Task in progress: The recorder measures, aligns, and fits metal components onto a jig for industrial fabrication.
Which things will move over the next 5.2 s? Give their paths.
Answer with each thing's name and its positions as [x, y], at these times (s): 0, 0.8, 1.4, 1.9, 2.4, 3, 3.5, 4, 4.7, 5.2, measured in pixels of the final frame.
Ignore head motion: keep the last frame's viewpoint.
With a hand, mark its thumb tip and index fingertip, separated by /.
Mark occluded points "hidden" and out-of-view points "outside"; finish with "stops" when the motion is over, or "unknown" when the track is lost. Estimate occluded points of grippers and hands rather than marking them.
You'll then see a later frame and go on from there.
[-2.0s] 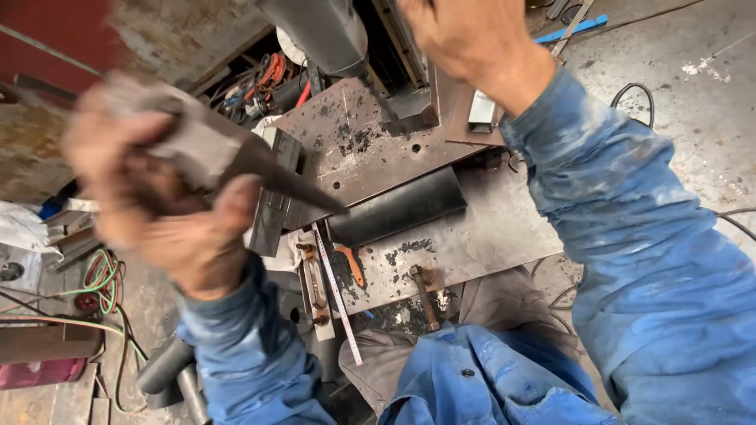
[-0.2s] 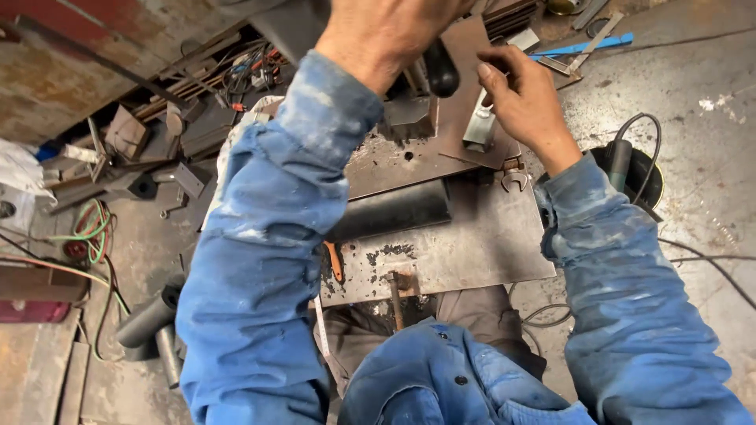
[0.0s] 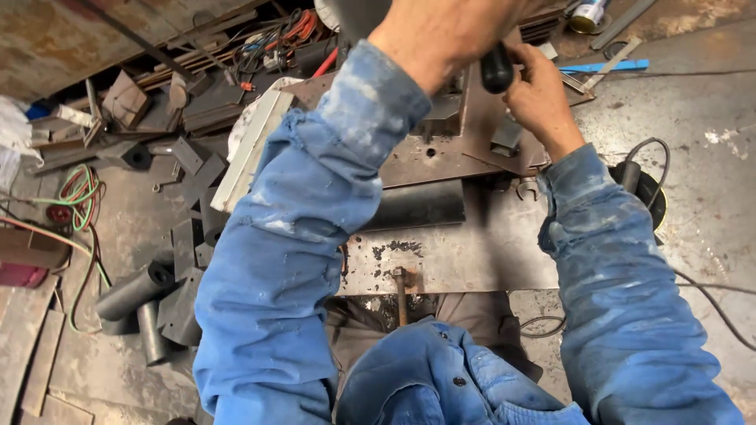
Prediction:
black rubber fender with drilled holes: [408, 207] [408, 207] [402, 210] [443, 244] [490, 276] [424, 277] [481, 262] [519, 272] [539, 272] [539, 272]
rusty two-pin gauge plate with handle: [298, 264] [298, 264] [298, 264] [298, 264] [298, 264] [283, 257] [276, 251] [275, 321] [572, 228] [576, 232]

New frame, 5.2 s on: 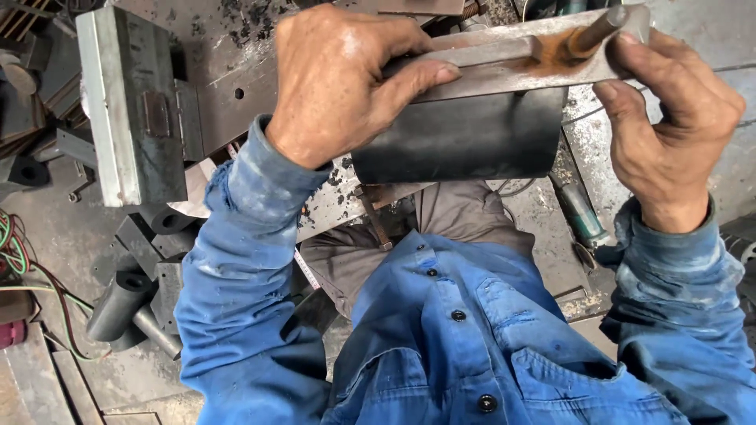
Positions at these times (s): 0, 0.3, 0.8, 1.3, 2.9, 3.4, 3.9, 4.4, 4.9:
black rubber fender with drilled holes: [461, 136] [461, 136] [461, 136] [449, 159] [442, 164] [441, 158] [442, 148] [445, 174] [445, 174]
rusty two-pin gauge plate with handle: [496, 59] [490, 54] [491, 92] [445, 112] [375, 147] [372, 148] [380, 133] [373, 255] [282, 352]
left hand: [444, 70]/[426, 49] [441, 69]/[426, 47] [459, 112]/[433, 96] [478, 166]/[470, 153] [483, 166]/[464, 132] [481, 160]/[465, 132] [486, 159]/[459, 117] [450, 296]/[421, 234] [332, 340]/[337, 332]
right hand: [609, 90]/[622, 58] [603, 83]/[611, 54] [591, 103]/[588, 84] [505, 129]/[514, 99] [458, 119]/[468, 108] [449, 112]/[457, 99] [482, 80]/[493, 53] [495, 207]/[501, 198] [300, 307]/[313, 312]

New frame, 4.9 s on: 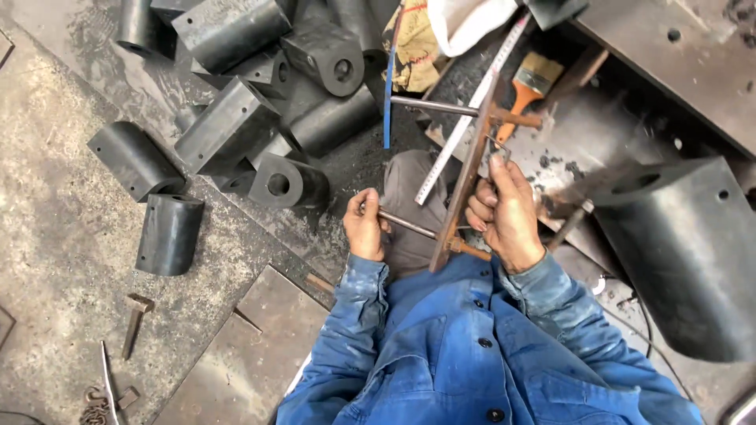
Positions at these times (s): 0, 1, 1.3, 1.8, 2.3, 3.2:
rusty two-pin gauge plate with handle: [469, 171] [443, 96] [441, 78] [432, 32] stops
white and yellow sack: [455, 26] [455, 26] [455, 26] outside outside outside
left hand: [372, 192]/[375, 191] [397, 143]/[397, 139] [401, 50]/[388, 41] outside outside outside
right hand: [498, 159]/[494, 177] [457, 91]/[453, 96] [442, 86]/[440, 90] [486, 160]/[477, 154] [547, 159]/[551, 141] [698, 222]/[697, 221]

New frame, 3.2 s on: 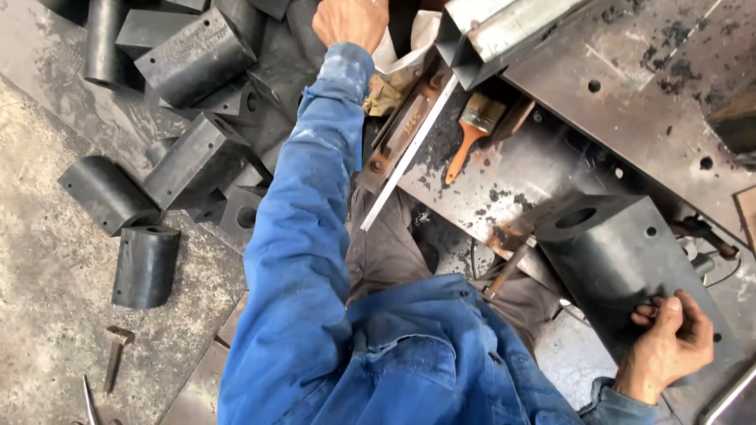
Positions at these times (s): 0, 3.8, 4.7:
black rubber fender with drilled holes: [632, 289] [411, 178] hidden
white and yellow sack: [402, 53] [355, 33] [355, 33]
left hand: outside/[360, 1] [268, 213]/[286, 186] [236, 141]/[239, 136]
right hand: [671, 307]/[671, 304] [504, 203]/[503, 172] [507, 285]/[531, 281]

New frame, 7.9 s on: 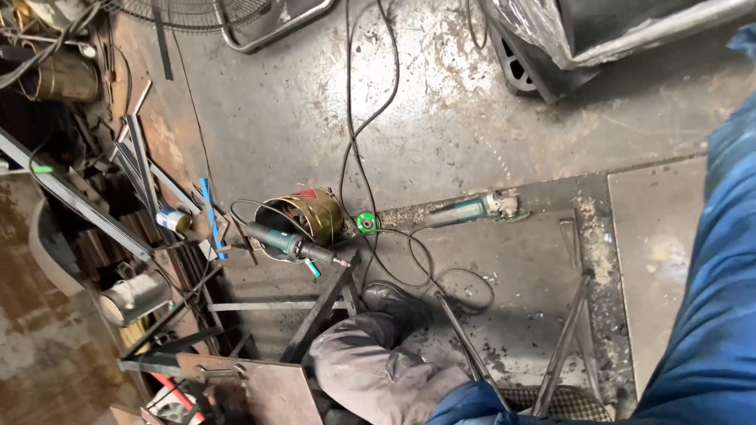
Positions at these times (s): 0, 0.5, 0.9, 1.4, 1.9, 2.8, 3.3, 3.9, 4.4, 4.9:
black rubber fender, undrilled: hidden hidden [647, 133] outside outside outside outside outside outside outside

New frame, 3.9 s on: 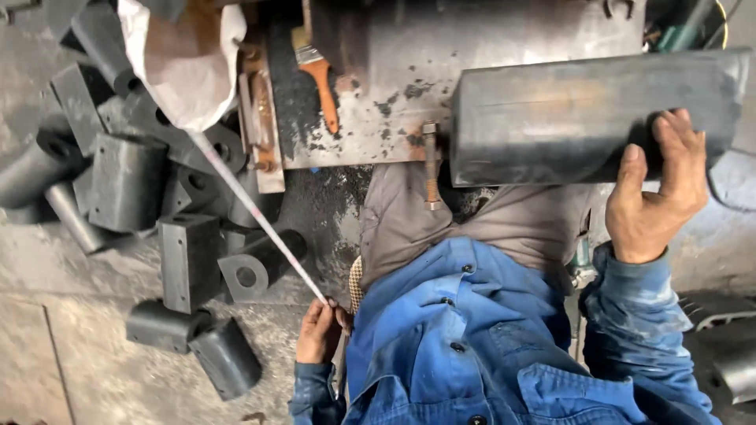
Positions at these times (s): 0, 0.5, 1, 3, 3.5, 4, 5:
black rubber fender, undrilled: [597, 120] [618, 124] [604, 116] hidden hidden [592, 156] [505, 100]
white measuring tape strip: [257, 215] [607, 71] [642, 56] [566, 89] [332, 141] [283, 153] [283, 153]
left hand: [327, 302]/[335, 300] [454, 126]/[445, 121] [486, 78]/[476, 75] [426, 142]/[420, 146] [354, 242]/[361, 239] [414, 169]/[403, 152] [388, 131]/[321, 111]
right hand: [630, 145]/[653, 118] outside outside unknown

